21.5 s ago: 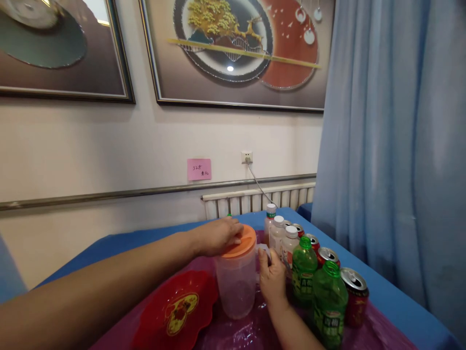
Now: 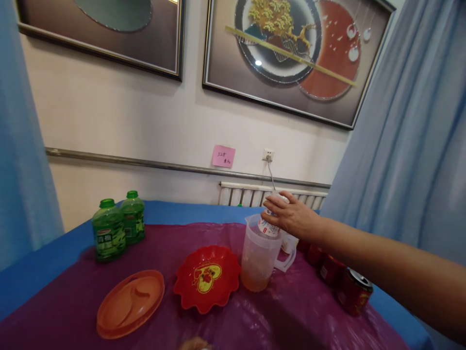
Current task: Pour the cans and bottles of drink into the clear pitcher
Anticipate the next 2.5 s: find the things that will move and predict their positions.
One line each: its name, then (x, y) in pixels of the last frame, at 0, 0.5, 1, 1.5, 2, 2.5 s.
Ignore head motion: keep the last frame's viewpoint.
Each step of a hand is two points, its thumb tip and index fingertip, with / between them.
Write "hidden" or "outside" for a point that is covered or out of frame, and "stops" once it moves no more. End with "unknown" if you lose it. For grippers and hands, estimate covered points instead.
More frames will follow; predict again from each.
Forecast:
wide clear bottle with white cap and red-patterned label: (272, 216) (307, 212) (244, 318) (256, 311) stops
right hand: (274, 218)/(263, 215) (299, 231)/(306, 207) outside/(239, 302) outside/(243, 303) outside/(240, 300) outside/(243, 298)

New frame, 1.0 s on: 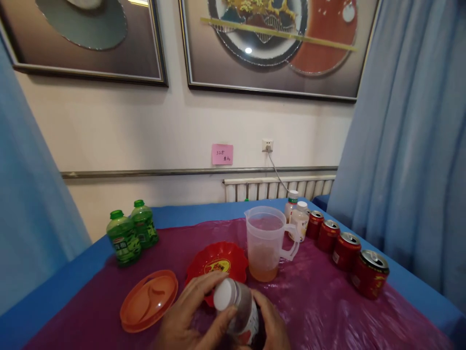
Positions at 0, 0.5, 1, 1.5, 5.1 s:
wide clear bottle with white cap and red-patterned label: (240, 311) (238, 315) (240, 311) (243, 308) (98, 261)
white-capped bottle with pale label: (299, 222) (299, 222) (299, 222) (299, 222) (267, 306)
right hand: (236, 339)/(245, 293) (242, 342)/(249, 294) (240, 341)/(246, 291) (235, 341)/(249, 289) (267, 344)/(259, 288)

